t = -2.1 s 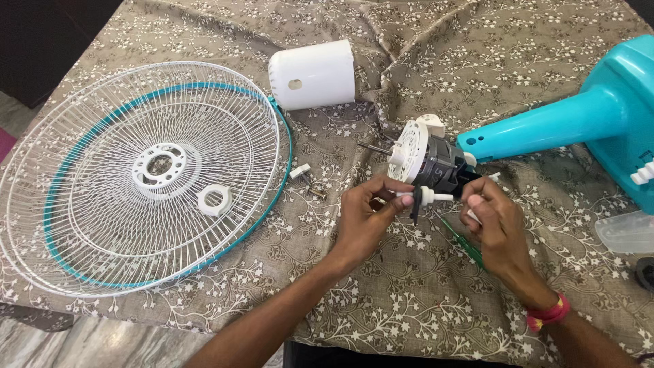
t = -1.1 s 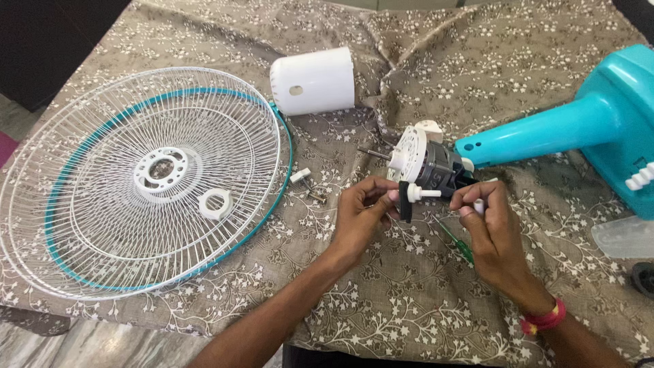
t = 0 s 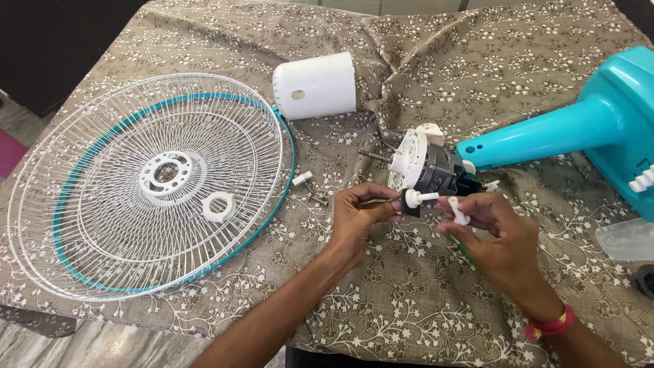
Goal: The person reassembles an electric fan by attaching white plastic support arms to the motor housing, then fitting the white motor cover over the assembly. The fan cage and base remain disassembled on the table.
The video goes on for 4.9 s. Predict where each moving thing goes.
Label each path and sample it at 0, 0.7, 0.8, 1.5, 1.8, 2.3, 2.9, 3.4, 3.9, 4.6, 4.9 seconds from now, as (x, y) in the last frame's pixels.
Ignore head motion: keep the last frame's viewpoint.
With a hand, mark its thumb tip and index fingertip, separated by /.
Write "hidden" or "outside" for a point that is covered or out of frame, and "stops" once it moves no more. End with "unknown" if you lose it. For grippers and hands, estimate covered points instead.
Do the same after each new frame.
black gearbox cover with white shaft: (410, 202) (411, 208) (414, 211) (396, 206) (389, 195) (412, 227) (412, 233) stops
white plastic oscillation knob: (459, 212) (467, 203) (461, 204) (459, 210) (429, 237) (457, 210) (433, 223) (429, 225) (429, 223) stops
small white plastic gear: (413, 198) (420, 203) (417, 206) (384, 236) (384, 236) hidden hidden hidden hidden hidden hidden
left hand: (396, 204)/(395, 194) (403, 206)/(407, 196) (405, 209)/(410, 198) (403, 203)/(407, 195) (383, 185)/(382, 174) (418, 223)/(419, 203) (423, 235)/(420, 205) (418, 239)/(421, 186) (420, 234)/(415, 185) (417, 232)/(413, 188) (416, 237)/(414, 190)
right hand: (447, 223)/(460, 205) (460, 207)/(458, 195) (457, 208)/(451, 198) (455, 209)/(453, 211) (415, 241)/(415, 235) (448, 217)/(453, 200) (436, 227)/(430, 210) (430, 233)/(423, 211) (425, 238)/(419, 208) (432, 233)/(435, 193) (425, 232)/(440, 200)

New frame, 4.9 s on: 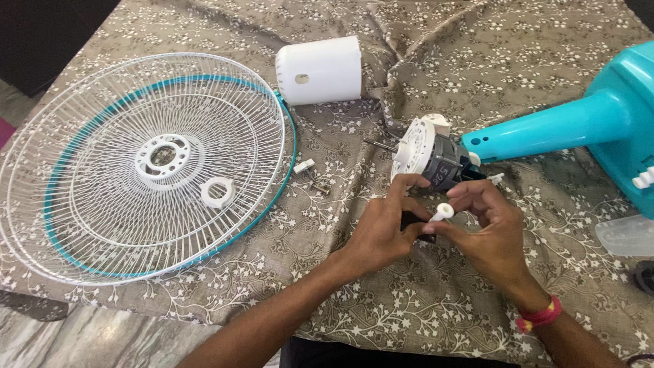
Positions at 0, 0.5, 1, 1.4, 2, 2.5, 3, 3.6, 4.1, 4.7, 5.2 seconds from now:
black gearbox cover with white shaft: (417, 225) (419, 225) (414, 227) (409, 223) (411, 223) (405, 217) (410, 207) (413, 214) (410, 219) (414, 221) (411, 209)
white plastic oscillation knob: (441, 214) (441, 217) (446, 225) (440, 218) (450, 236) (455, 223) (450, 219) (448, 223) (447, 227) (447, 228) (443, 218)
left hand: (422, 229)/(423, 182) (427, 232)/(427, 184) (424, 242)/(434, 224) (425, 233)/(424, 218) (422, 234)/(431, 220) (420, 219)/(426, 208) (411, 214)/(422, 193) (413, 221)/(429, 200) (416, 220)/(428, 212) (421, 225)/(430, 212) (415, 215)/(421, 206)
right hand: (432, 224)/(448, 193) (437, 226)/(446, 197) (434, 234)/(439, 211) (439, 226)/(439, 199) (431, 235)/(430, 208) (441, 228)/(440, 217) (441, 222)/(440, 211) (436, 223)/(443, 211) (432, 230)/(439, 218) (434, 224)/(447, 222) (439, 222)/(446, 212)

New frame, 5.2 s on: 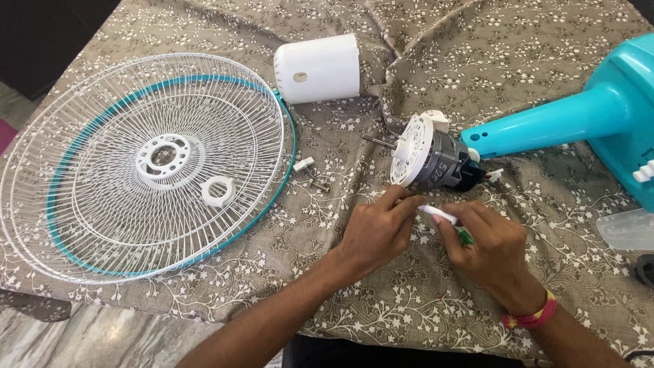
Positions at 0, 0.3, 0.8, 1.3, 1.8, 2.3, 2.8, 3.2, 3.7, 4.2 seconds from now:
right hand: (437, 218)/(444, 208) (440, 213)/(443, 207) (433, 221)/(436, 220) (434, 220)/(436, 220) (437, 214)/(440, 209) (439, 214)/(440, 205) (431, 225)/(435, 202) (434, 219)/(436, 207) (439, 222)/(442, 207) (440, 216)/(443, 211)

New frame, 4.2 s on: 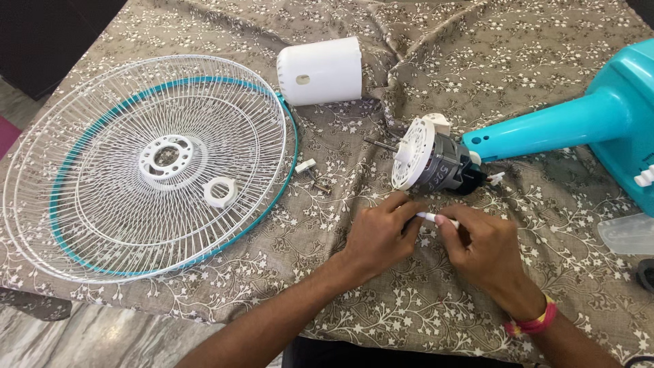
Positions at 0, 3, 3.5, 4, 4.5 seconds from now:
white plastic oscillation knob: (442, 220) (432, 215) (431, 212) (442, 218) (434, 224)
right hand: (440, 218)/(442, 213) (600, 274)/(596, 275) (441, 213)/(443, 209) (438, 227)/(436, 208) (441, 221)/(440, 215)

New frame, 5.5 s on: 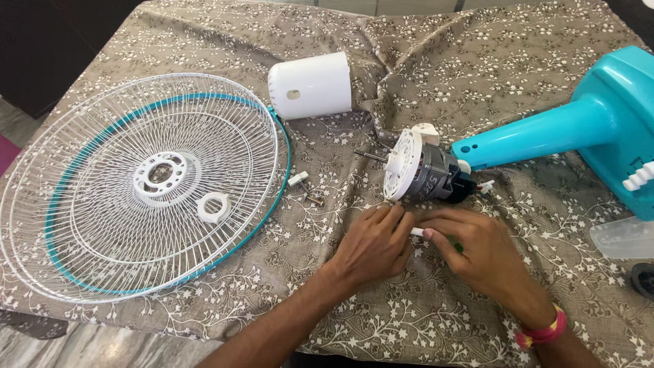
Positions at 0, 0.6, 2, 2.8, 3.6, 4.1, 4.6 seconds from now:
black gearbox cover with white shaft: hidden hidden (429, 214) (439, 226) (439, 250) stops
white plastic oscillation knob: (420, 232) (423, 232) (447, 222) (464, 240) (461, 265) (460, 274) (463, 278)
small white plastic gear: hidden hidden (367, 237) (415, 234) (432, 218) stops
left hand: (405, 239)/(404, 224) (401, 240)/(399, 227) (380, 207)/(360, 216) (416, 240)/(406, 230) (431, 219)/(422, 218) stops
right hand: (429, 233)/(425, 226) (420, 244)/(420, 221) (451, 232)/(448, 224) (458, 254)/(457, 225) (460, 286)/(442, 236) (456, 254)/(449, 240) (462, 254)/(460, 244)

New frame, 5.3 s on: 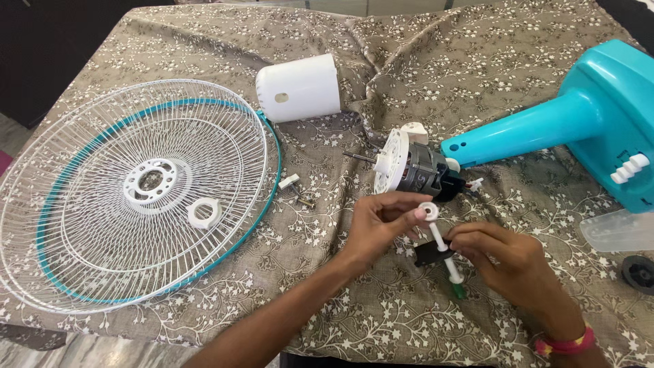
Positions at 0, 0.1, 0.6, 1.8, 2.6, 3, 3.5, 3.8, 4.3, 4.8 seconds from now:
black gearbox cover with white shaft: (434, 251) (433, 252) (439, 248) (441, 235) (446, 225) (461, 209) (453, 206) (452, 202) (454, 196) (445, 192)
white plastic oscillation knob: (453, 271) (452, 268) (459, 267) (435, 257) (437, 249) (461, 233) (450, 231) (452, 227) (453, 218) (450, 216)
small white plastic gear: (428, 212) (430, 215) (434, 215) (445, 225) (443, 214) (452, 201) hidden hidden hidden hidden
left hand: (422, 215)/(426, 202) (422, 212)/(428, 205) (423, 215)/(433, 208) (429, 235)/(444, 213) (433, 225)/(437, 211) (439, 213)/(441, 207) (437, 215)/(438, 204) (435, 214)/(439, 199) (456, 238)/(435, 204) (458, 236)/(430, 212)
right hand: (456, 253)/(453, 241) (456, 253)/(453, 241) (462, 244)/(460, 232) (454, 242)/(456, 223) (452, 240)/(452, 216) (468, 213)/(462, 200) (460, 210)/(455, 197) (461, 208)/(456, 195) (463, 201)/(461, 186) (454, 199)/(476, 165)

